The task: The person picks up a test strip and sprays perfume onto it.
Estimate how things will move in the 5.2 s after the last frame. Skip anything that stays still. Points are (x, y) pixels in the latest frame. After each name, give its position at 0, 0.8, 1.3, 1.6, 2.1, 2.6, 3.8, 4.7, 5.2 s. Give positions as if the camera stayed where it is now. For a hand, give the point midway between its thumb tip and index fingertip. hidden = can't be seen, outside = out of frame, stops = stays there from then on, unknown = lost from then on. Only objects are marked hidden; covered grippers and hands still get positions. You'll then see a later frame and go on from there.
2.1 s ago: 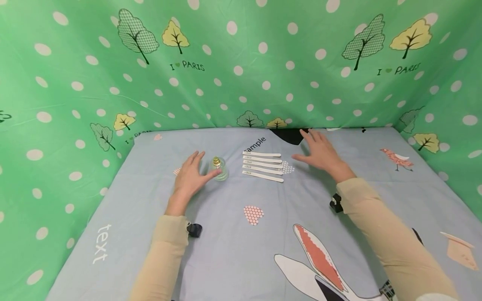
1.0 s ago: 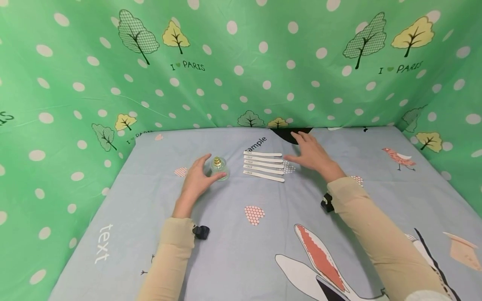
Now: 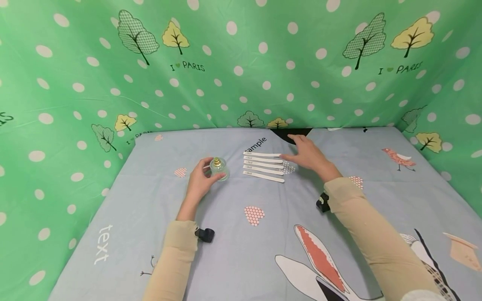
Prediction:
glass perfume bottle with gold nozzle: (218, 168) (218, 168) (219, 168) (219, 169) (218, 170) (218, 168) (224, 151) (226, 148) (226, 153)
white paper test strip: (263, 154) (263, 154) (263, 154) (263, 154) (262, 156) (261, 155) (275, 144) (275, 136) (269, 134)
left hand: (215, 166) (216, 167) (216, 168) (216, 168) (216, 170) (216, 168) (223, 151) (225, 143) (227, 148)

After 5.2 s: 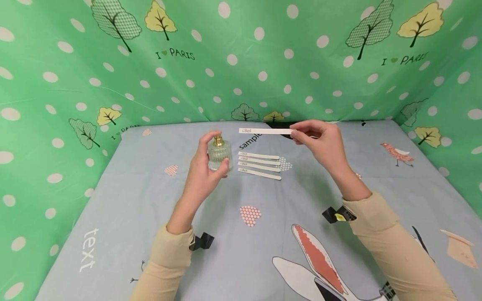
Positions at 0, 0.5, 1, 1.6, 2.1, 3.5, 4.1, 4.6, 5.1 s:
white paper test strip: (267, 131) (266, 131) (263, 133) (256, 134) (253, 135) (263, 134) (268, 133) (271, 131) (275, 130)
right hand: (290, 129) (290, 129) (286, 130) (280, 133) (274, 135) (285, 135) (289, 133) (293, 131) (296, 131)

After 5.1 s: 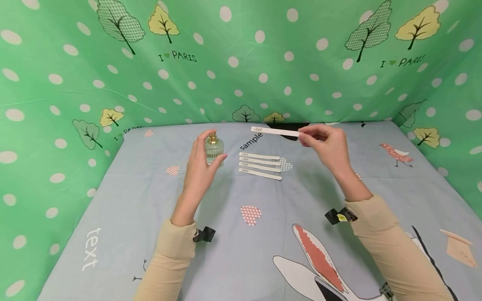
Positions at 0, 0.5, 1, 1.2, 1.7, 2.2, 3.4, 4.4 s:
white paper test strip: (276, 131) (281, 130) (287, 130) (290, 129) (300, 127) (309, 127) (326, 136) (328, 140)
right hand: (298, 132) (302, 131) (307, 130) (309, 129) (320, 127) (329, 128) (343, 139) (347, 143)

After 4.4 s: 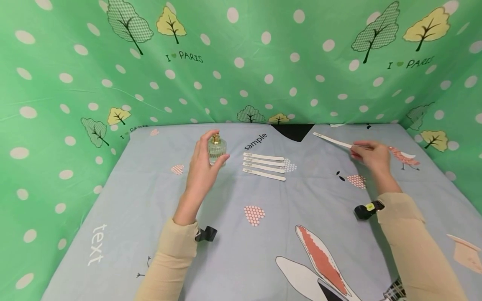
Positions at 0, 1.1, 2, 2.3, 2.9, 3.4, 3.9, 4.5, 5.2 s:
right hand: (353, 144) (345, 143) (332, 144) (326, 145) (315, 146) (305, 147) (298, 149) (292, 151) (287, 154)

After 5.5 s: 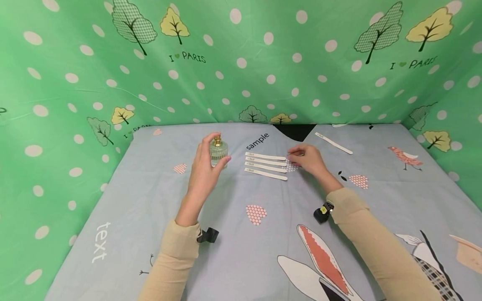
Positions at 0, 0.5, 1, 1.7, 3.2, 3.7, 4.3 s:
white paper test strip: (265, 156) (265, 156) (266, 157) (270, 153) (260, 141) (255, 139) (252, 143)
right hand: (287, 155) (284, 156) (282, 158) (286, 152) (279, 140) (274, 140) (270, 144)

